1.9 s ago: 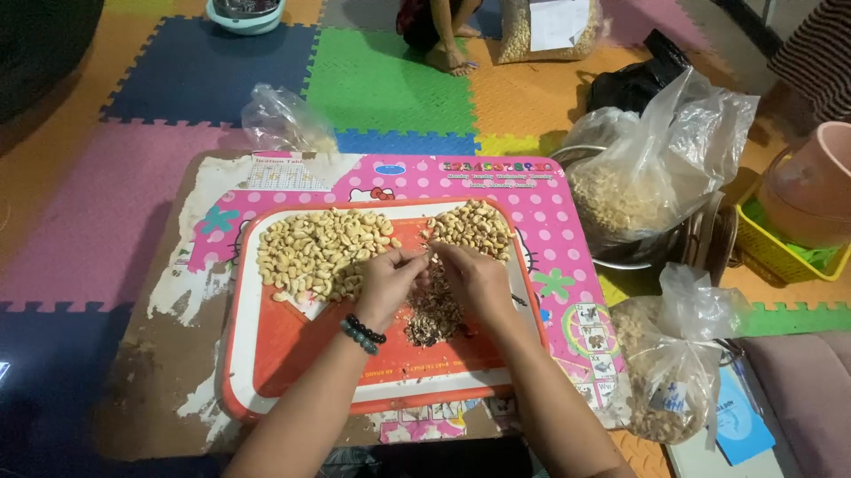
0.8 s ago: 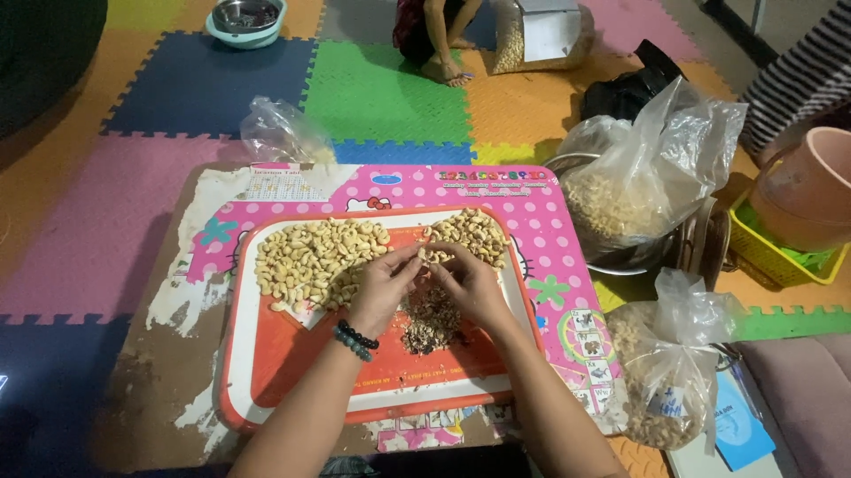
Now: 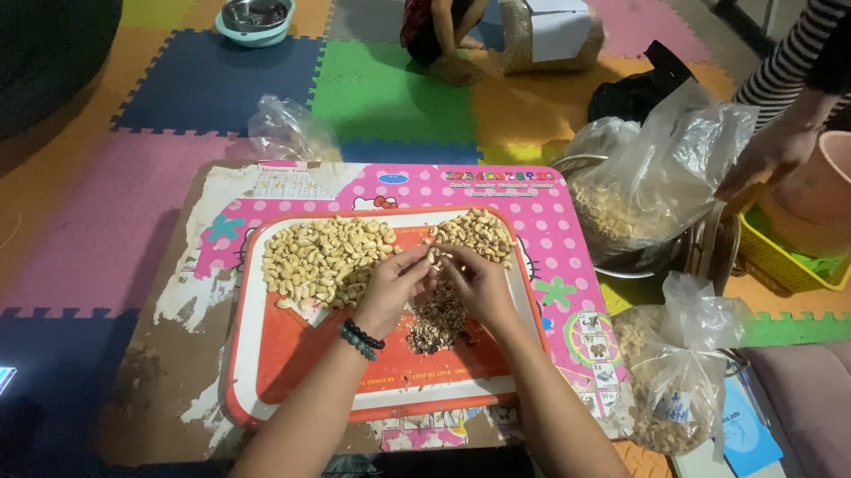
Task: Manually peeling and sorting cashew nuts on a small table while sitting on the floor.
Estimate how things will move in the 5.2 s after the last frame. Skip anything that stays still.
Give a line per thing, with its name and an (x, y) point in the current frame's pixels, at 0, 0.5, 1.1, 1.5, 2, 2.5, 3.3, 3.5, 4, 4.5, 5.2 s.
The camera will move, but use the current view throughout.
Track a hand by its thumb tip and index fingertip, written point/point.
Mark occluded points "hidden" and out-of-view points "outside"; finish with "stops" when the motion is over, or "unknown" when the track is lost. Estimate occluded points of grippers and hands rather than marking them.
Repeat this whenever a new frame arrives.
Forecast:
cashew nut: (435, 251) (432, 252) (434, 259) (430, 252) (390, 258) hidden hidden hidden hidden hidden hidden
left hand: (430, 262)/(428, 250) (430, 261)/(428, 250) (428, 261)/(427, 256) (421, 256)/(425, 247) (402, 251)/(405, 234) (432, 273)/(437, 261) (421, 255)/(426, 247) (422, 258)/(425, 249) (428, 262)/(425, 246) stops
right hand: (438, 262)/(433, 247) (436, 272)/(432, 249) (438, 266)/(429, 248) (446, 261)/(444, 244) (479, 260)/(485, 226) (488, 289)/(479, 254) (445, 261)/(437, 237) (438, 269)/(430, 247) stops

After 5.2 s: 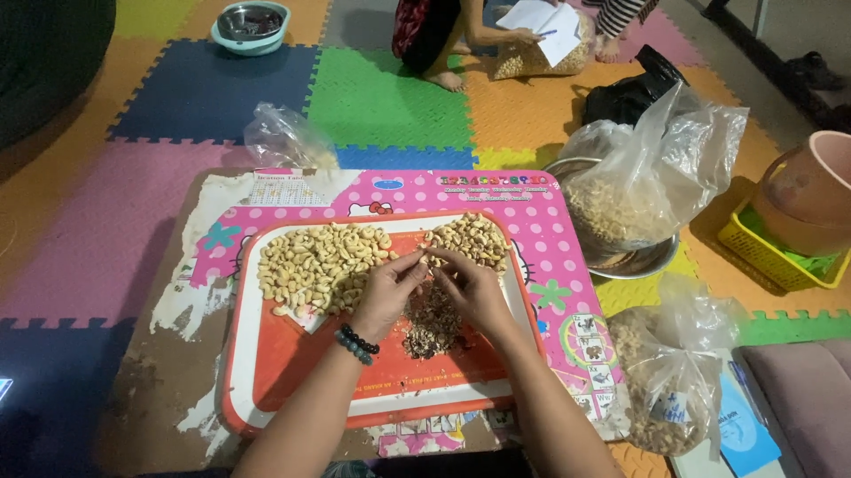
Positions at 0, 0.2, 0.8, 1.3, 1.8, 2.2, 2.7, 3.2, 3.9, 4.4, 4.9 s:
left hand: (425, 265)/(420, 251) (424, 269)/(421, 254) (428, 265)/(427, 259) (412, 256)/(421, 261) (368, 239)/(358, 234) (429, 274)/(431, 256) (421, 265)/(425, 254) (427, 267)/(426, 260) (425, 263)/(426, 260) stops
right hand: (433, 276)/(425, 253) (432, 275)/(427, 251) (445, 272)/(429, 258) (443, 262)/(438, 246) (475, 281)/(478, 239) (452, 285)/(456, 239) (444, 259)/(438, 238) (434, 273)/(426, 250) (439, 270)/(431, 261) (429, 276)/(425, 255) (436, 272)/(429, 261)

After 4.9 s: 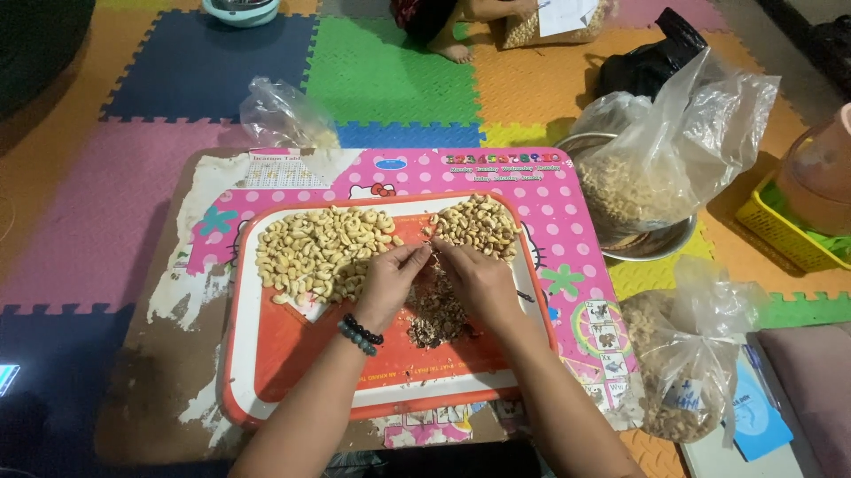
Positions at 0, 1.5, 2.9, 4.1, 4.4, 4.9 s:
left hand: (431, 244)/(436, 246) (420, 245)/(424, 239) stops

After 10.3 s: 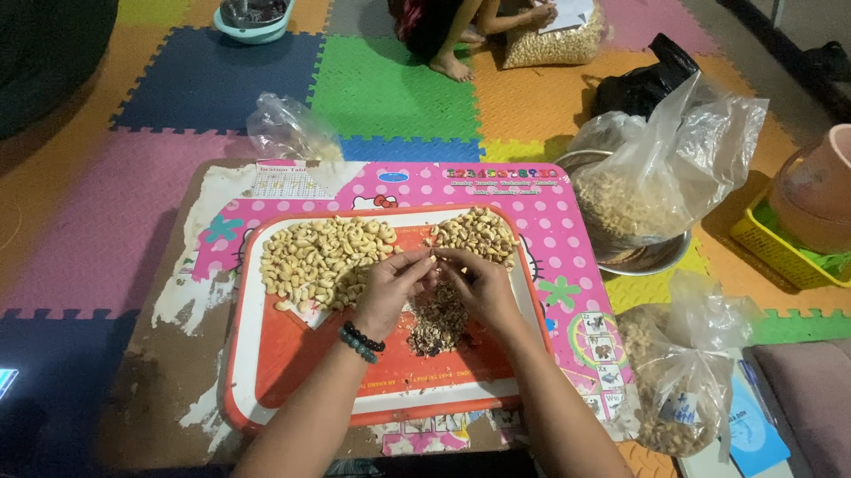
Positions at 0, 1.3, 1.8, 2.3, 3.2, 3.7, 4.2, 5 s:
cashew nut: (433, 258) (408, 245) hidden hidden hidden hidden hidden hidden
left hand: (429, 261)/(430, 254) (408, 253)/(408, 245) (428, 269)/(430, 256) (433, 263)/(438, 266) (431, 259)/(426, 238) (433, 262)/(429, 242) stops
right hand: (442, 267)/(435, 250) (491, 248)/(497, 222) (477, 278)/(476, 246) (438, 276)/(446, 232) (440, 267)/(432, 244) (436, 270)/(431, 246) stops

